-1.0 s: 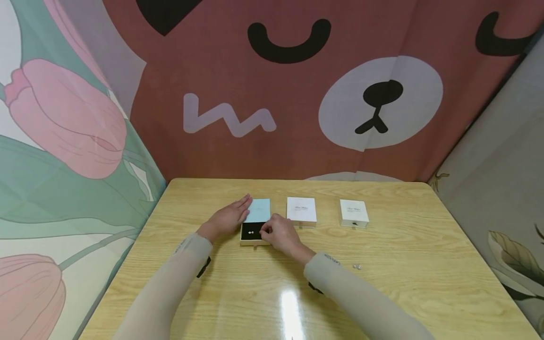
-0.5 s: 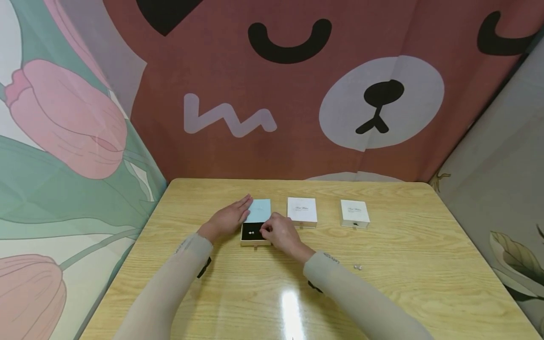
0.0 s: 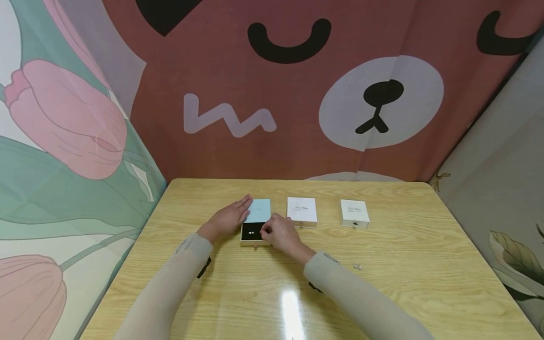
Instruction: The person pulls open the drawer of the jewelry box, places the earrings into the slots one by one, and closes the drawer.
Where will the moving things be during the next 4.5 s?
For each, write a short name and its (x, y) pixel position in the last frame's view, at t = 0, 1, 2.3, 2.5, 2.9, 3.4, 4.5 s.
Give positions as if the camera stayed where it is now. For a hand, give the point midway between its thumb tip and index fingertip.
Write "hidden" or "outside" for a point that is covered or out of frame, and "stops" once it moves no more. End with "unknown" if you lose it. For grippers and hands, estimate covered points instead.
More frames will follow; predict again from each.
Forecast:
right hand: (264, 234) (262, 234) (262, 234) (262, 232) (260, 225) (257, 229) (259, 246)

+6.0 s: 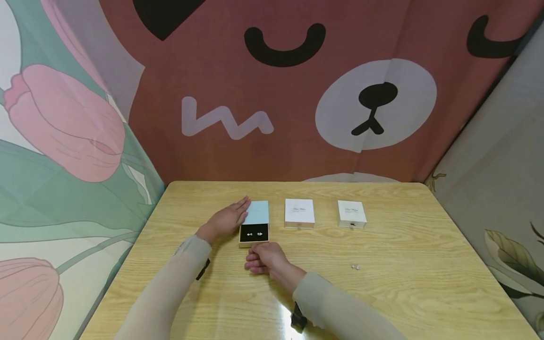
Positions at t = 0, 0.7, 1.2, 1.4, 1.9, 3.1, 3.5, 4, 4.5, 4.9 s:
right hand: (252, 250) (251, 249) (251, 248) (251, 247) (251, 245) (251, 240) (251, 239) (251, 238) stops

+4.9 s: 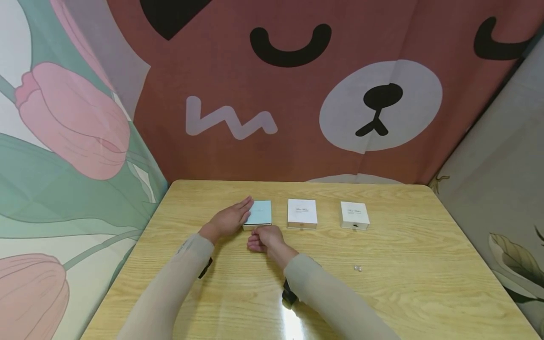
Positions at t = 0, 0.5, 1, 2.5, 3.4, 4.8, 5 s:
left hand: (253, 208) (253, 208) (254, 208) (255, 206) (284, 202) (299, 203) (299, 203)
right hand: (254, 233) (253, 232) (254, 231) (268, 230) (295, 231) (301, 229) (300, 230)

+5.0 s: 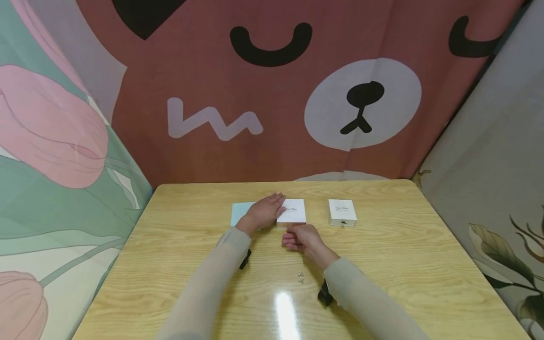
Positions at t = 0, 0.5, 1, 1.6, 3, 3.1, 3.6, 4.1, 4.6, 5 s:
right hand: (289, 230) (289, 233) (289, 234) (289, 236) (290, 243) (289, 243) (290, 246) stops

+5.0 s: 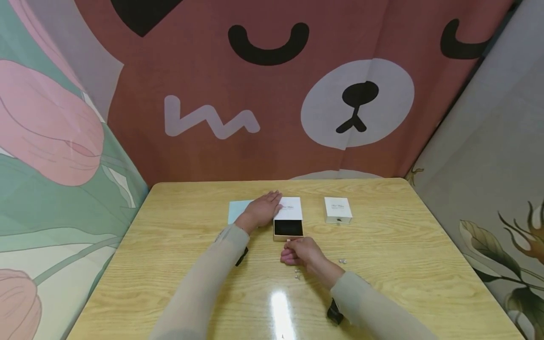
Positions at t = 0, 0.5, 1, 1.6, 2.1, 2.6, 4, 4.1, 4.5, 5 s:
small silver earring: (297, 273) (297, 273) (297, 273) (297, 273) (297, 273) (297, 273) (297, 253) (297, 251) (296, 242) (289, 234)
right hand: (286, 247) (292, 250) (294, 253) (296, 267) (296, 271) (296, 273) (299, 257) (298, 253) (298, 245) (291, 237)

